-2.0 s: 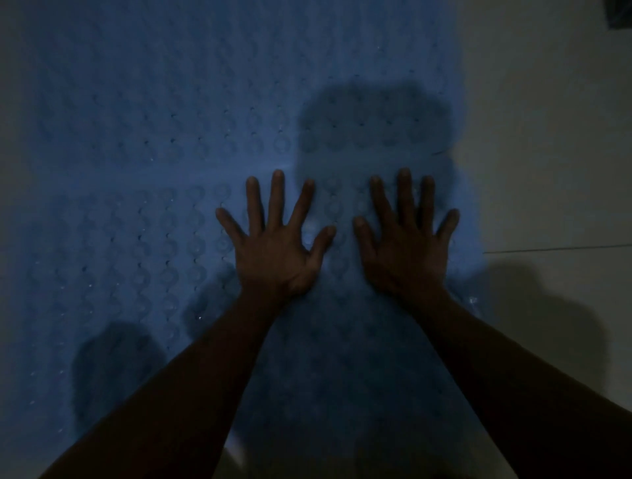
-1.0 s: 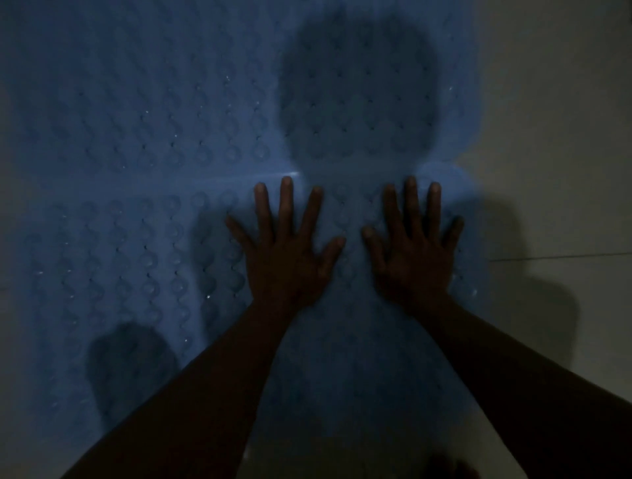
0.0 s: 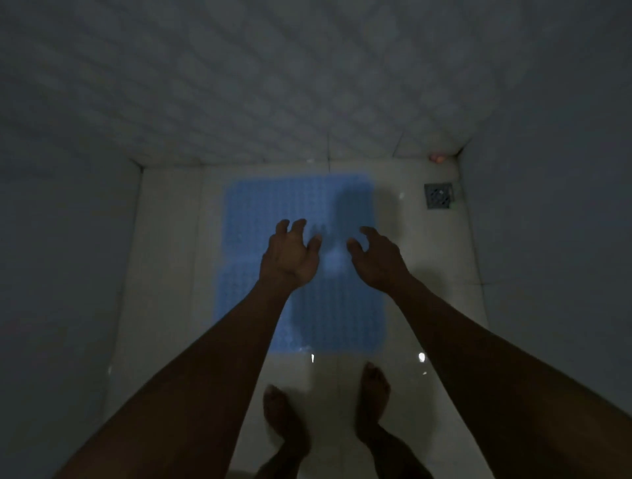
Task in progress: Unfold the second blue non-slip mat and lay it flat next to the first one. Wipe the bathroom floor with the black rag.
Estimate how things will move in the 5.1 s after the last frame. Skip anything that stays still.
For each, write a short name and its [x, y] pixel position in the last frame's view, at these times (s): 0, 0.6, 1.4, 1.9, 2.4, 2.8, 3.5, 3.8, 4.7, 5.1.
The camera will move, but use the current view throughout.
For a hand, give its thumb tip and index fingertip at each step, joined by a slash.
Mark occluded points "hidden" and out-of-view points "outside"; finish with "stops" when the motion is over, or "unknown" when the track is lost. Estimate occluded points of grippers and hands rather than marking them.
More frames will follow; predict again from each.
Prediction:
black checked rag: hidden hidden hidden hidden hidden hidden hidden outside [502, 125] [448, 173]

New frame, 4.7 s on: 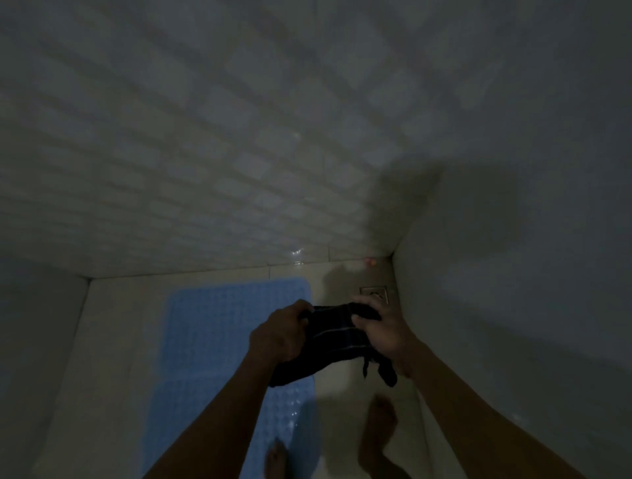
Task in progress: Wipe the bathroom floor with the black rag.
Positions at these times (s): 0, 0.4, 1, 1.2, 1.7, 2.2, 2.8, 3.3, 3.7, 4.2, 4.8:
black checked rag: [333, 335] [337, 322] [327, 297] [328, 286] [327, 276] [327, 278] [328, 290] [328, 308] [326, 312] [327, 325] [332, 348]
left hand: [306, 319]/[317, 312] [325, 310]/[321, 298] [323, 286]/[320, 281] [325, 276]/[321, 270] [323, 270]/[317, 259] [324, 273]/[319, 260] [325, 285]/[318, 272] [325, 304]/[317, 291] [323, 312]/[315, 303] [324, 324]/[317, 312] [328, 347]/[319, 332]
right hand: [355, 317]/[349, 302] [351, 307]/[348, 298] [331, 291]/[337, 279] [332, 280]/[338, 269] [330, 272]/[336, 260] [330, 273]/[337, 260] [331, 287]/[338, 273] [332, 306]/[339, 290] [332, 312]/[339, 297] [331, 326]/[340, 310] [334, 352]/[342, 338]

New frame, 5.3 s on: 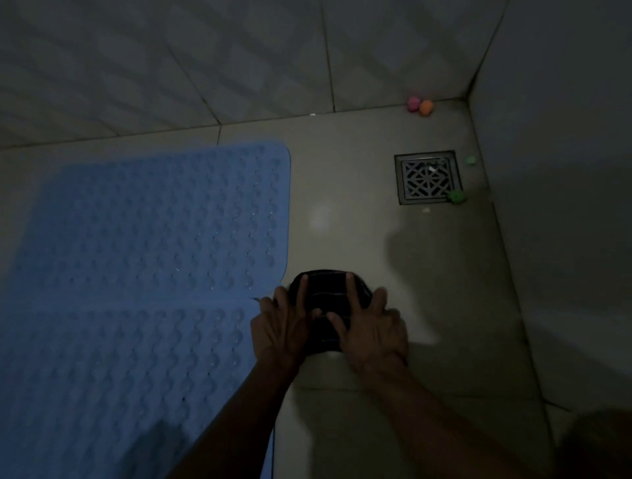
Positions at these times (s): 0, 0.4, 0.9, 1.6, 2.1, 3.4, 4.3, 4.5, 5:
black checked rag: [325, 307] [318, 378] [309, 453] [312, 464] outside outside outside outside outside
left hand: [319, 306]/[300, 268] [311, 374]/[292, 332] [302, 451]/[285, 398] [302, 462]/[282, 412] outside/[279, 474] outside outside outside outside
right hand: [330, 310]/[353, 270] [322, 384]/[348, 337] [314, 461]/[344, 408] [318, 470]/[347, 416] outside outside outside outside outside

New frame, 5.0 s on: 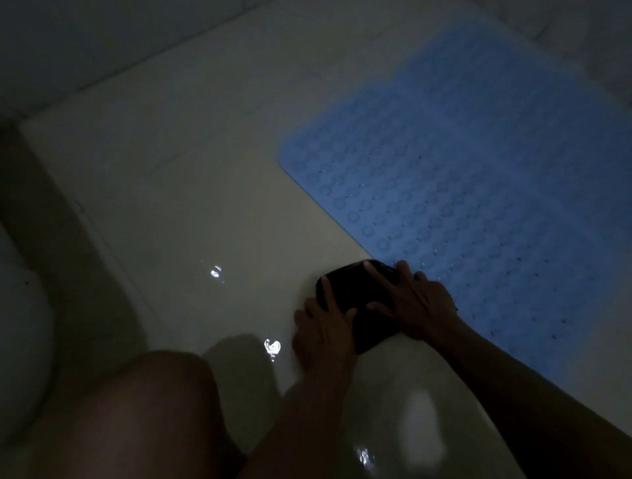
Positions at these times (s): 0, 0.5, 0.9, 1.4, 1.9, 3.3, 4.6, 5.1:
black checked rag: [361, 301] [330, 270] [301, 236] [284, 214] [266, 188] [293, 107] [370, 54] [391, 41]
left hand: [356, 315]/[320, 285] [322, 279]/[288, 253] [293, 240]/[261, 217] [277, 218]/[245, 196] [258, 192]/[228, 170] [287, 101]/[286, 74] [367, 51]/[367, 30] [385, 39]/[386, 19]
right hand: [367, 298]/[369, 254] [337, 265]/[335, 225] [309, 230]/[304, 192] [288, 206]/[283, 171] [271, 182]/[272, 147] [300, 106]/[322, 93] [377, 53]/[397, 45] [397, 39]/[416, 29]

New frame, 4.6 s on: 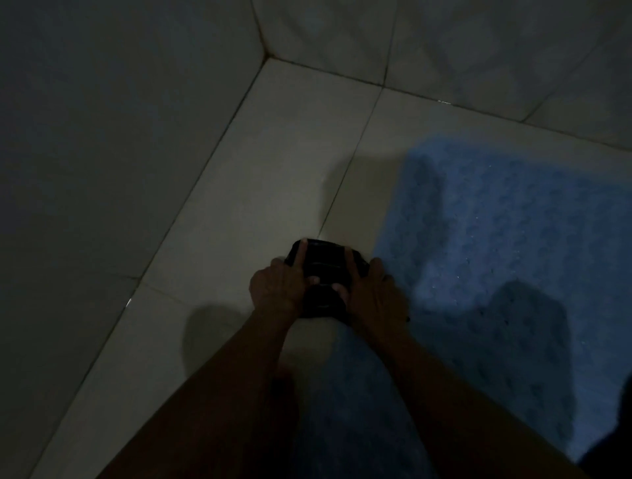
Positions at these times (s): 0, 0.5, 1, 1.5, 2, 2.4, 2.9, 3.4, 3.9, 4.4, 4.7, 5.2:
black checked rag: [325, 278] [340, 234] [353, 209] [363, 188] [375, 162] [379, 149] [381, 140] [418, 119] [456, 128] [497, 138] [503, 141] [504, 140]
left hand: [318, 273]/[303, 234] [331, 232]/[317, 195] [347, 206]/[332, 171] [358, 185]/[342, 147] [370, 162]/[359, 123] [369, 151]/[364, 111] [372, 148]/[363, 105] [408, 120]/[401, 79] [450, 118]/[437, 88] [492, 126]/[477, 96] [494, 130]/[476, 102] [495, 134]/[481, 109]
right hand: [336, 281]/[353, 246] [349, 235]/[366, 203] [357, 209]/[378, 177] [372, 188]/[391, 159] [385, 162]/[403, 136] [386, 155]/[408, 122] [397, 140]/[406, 113] [434, 116]/[443, 94] [472, 127]/[482, 105] [515, 134]/[526, 112] [517, 139]/[529, 116] [517, 142]/[531, 117]

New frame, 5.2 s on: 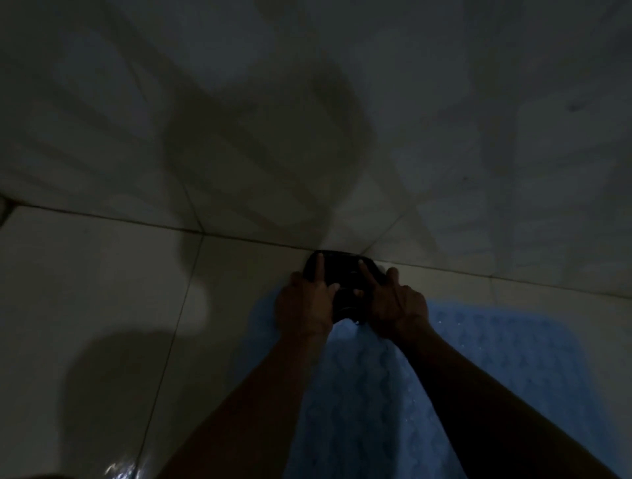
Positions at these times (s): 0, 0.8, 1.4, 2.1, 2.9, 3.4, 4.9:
black checked rag: [346, 285] [406, 299] [472, 305] [538, 310] [621, 328] outside outside
left hand: [336, 282]/[317, 251] [399, 291]/[380, 258] [469, 298]/[450, 265] [535, 306]/[516, 272] [624, 323]/[607, 288] outside outside
right hand: [358, 288]/[364, 256] [421, 297]/[424, 267] [491, 303]/[489, 275] [553, 310]/[549, 282] outside outside outside

